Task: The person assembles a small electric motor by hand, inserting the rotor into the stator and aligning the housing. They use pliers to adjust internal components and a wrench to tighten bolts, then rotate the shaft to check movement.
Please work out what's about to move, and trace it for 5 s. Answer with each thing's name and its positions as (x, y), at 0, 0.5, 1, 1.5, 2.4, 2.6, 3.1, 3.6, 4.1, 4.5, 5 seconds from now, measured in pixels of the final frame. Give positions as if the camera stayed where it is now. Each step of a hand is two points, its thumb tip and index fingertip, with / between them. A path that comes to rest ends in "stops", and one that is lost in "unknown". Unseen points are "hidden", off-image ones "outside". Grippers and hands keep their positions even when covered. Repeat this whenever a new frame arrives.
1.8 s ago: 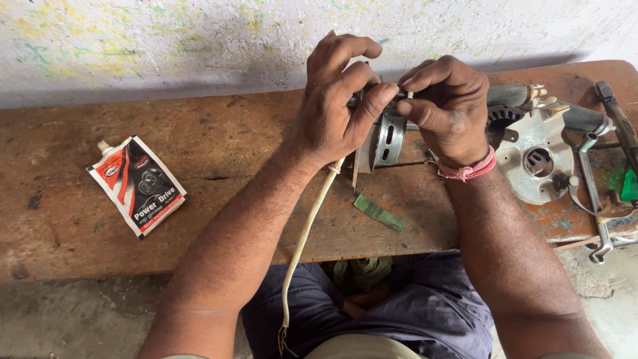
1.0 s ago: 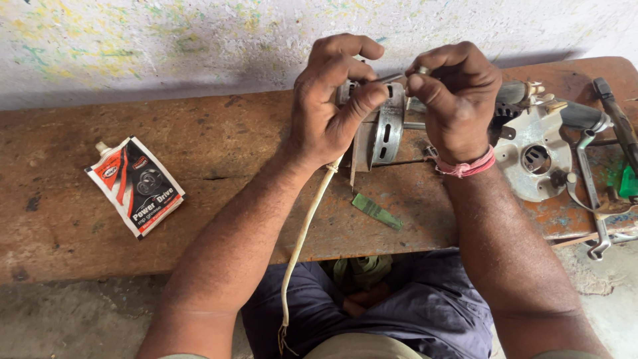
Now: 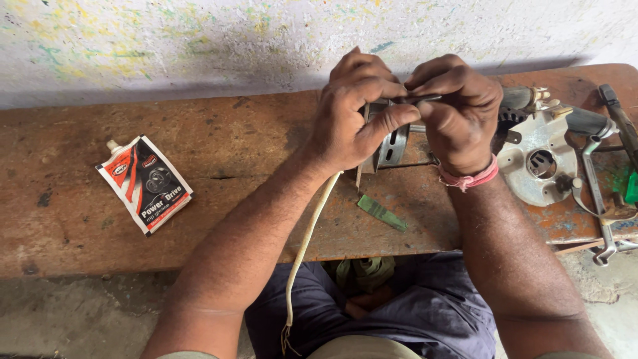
small electric motor with white cable: (381, 143) (382, 125) (380, 135) (378, 133) (375, 127) stops
long steel bolt: (419, 99) (406, 108) (388, 123) (401, 109) stops
left hand: (416, 119)/(402, 100) (362, 89)/(394, 74) (376, 109)/(404, 89) (382, 111)/(406, 88) (348, 105)/(344, 92) (353, 108)/(355, 93) (360, 112)/(363, 99) (359, 114)/(362, 100) (356, 107)/(361, 98) (354, 109)/(360, 98) (352, 112)/(358, 100)
right hand: (425, 107)/(426, 103) (412, 113)/(409, 109) (390, 127)/(398, 116) (392, 122)/(401, 111) (384, 124)/(391, 99) (388, 122)/(397, 105) (389, 121)/(396, 106) (391, 119)/(398, 112) stops

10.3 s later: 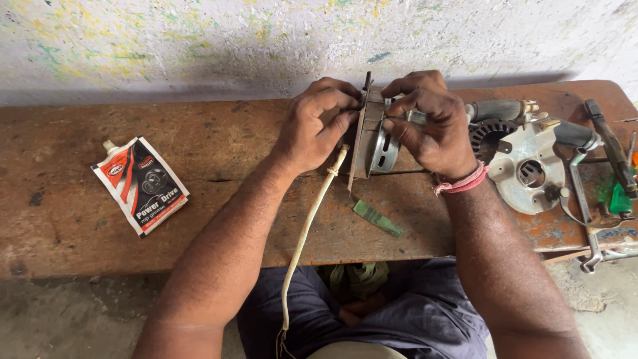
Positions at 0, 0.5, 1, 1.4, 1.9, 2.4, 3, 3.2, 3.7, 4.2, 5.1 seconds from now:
steel offset ring wrench: (584, 207) (584, 207) (584, 207) (587, 209) (632, 230) outside (636, 221) (530, 221) (488, 208) (435, 193) (429, 178)
right hand: (384, 125)/(391, 121) (385, 123)/(392, 119) (396, 130)/(409, 114) (614, 240)/(631, 250) outside outside outside (547, 220)/(537, 219) (453, 207)/(450, 211) (417, 190)/(422, 192) (391, 155)/(395, 160)

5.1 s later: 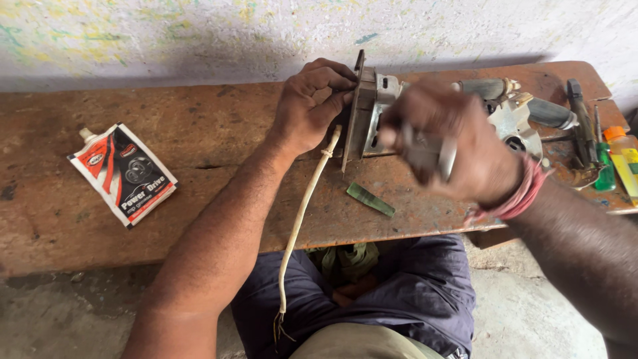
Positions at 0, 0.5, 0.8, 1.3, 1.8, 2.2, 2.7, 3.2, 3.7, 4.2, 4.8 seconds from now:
small electric motor with white cable: (365, 113) (368, 114) (368, 113) (364, 115) (361, 114) (353, 125) (341, 127) (347, 128) (348, 122) (350, 115) (349, 112)
steel offset ring wrench: (424, 148) (414, 63) (450, 49) (414, 174) (402, 189) (417, 187) (405, 199) (497, 160) (517, 80) (486, 127) (455, 69)
left hand: (357, 98)/(356, 95) (355, 95)/(352, 94) (355, 96)/(352, 94) (323, 75)/(335, 35) (364, 41)/(382, 72) (314, 71)/(321, 100) (330, 165)/(325, 69) (353, 146)/(323, 106) (364, 133)/(315, 75) (370, 119)/(328, 68) (362, 111)/(336, 69)
right hand: (389, 124)/(392, 129) (429, 3)/(421, 27) (449, 64)/(437, 65) (415, 171)/(408, 151) (394, 193)/(392, 171) (411, 186)/(411, 162) (384, 219)/(395, 206) (484, 183)/(488, 170) (518, 57)/(501, 44) (469, 100)/(467, 102) (442, 60)/(426, 75)

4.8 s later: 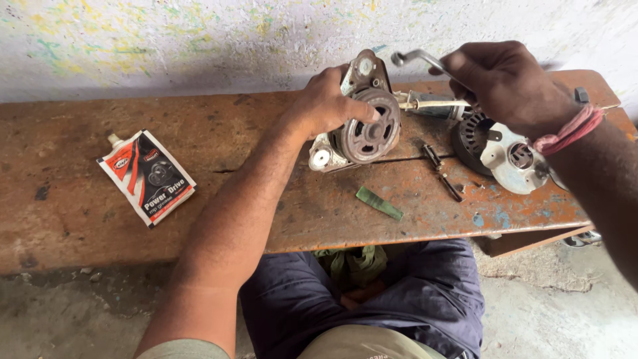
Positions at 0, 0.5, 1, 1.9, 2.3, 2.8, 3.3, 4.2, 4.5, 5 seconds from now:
steel offset ring wrench: (464, 77) (457, 34) (406, 47) (417, 66) (504, 69) (550, 109) (548, 126) (550, 146) stops
dark combination pliers: (582, 97) (582, 97) (582, 97) (582, 97) (582, 97) (582, 97) (582, 97) outside outside (460, 118)
left hand: (373, 117)/(349, 77) (371, 114)/(364, 85) (370, 115)/(370, 87) (373, 120)/(369, 85) (375, 119)/(366, 83) (370, 124)/(362, 85) (366, 124)/(361, 88) (367, 124)/(351, 82) (371, 121)/(355, 92) (373, 124)/(351, 96)
right hand: (451, 68)/(435, 82) (434, 66)/(427, 62) (417, 73)/(411, 57) (402, 82)/(400, 78) (483, 78)/(476, 73) (546, 115)/(554, 105) (552, 96)/(567, 88) (628, 80)/(620, 95) (635, 78)/(614, 73) (496, 159)/(490, 129)

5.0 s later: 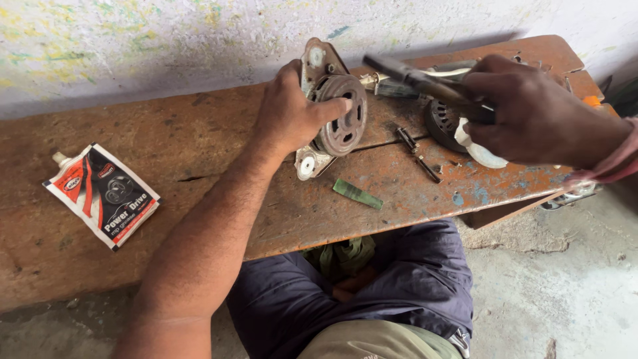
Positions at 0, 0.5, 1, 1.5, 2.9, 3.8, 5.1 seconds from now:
small electric motor with white cable: (329, 110) (334, 111) (335, 112) (335, 114) (324, 101) (327, 98) (354, 118)
dark combination pliers: (431, 86) (383, 67) (382, 66) (386, 76) (421, 146) (397, 175) (397, 175)
left hand: (345, 106)/(319, 79) (349, 107)/(322, 78) (349, 108)/(325, 81) (351, 108)/(327, 83) (336, 84)/(311, 69) (315, 80)/(312, 66) (353, 161)/(342, 74)
right hand: (473, 130)/(464, 100) (458, 102)/(432, 75) (449, 91)/(433, 61) (440, 109)/(427, 105) (437, 192)/(445, 169) (379, 186)/(395, 113) (363, 147)/(356, 65)

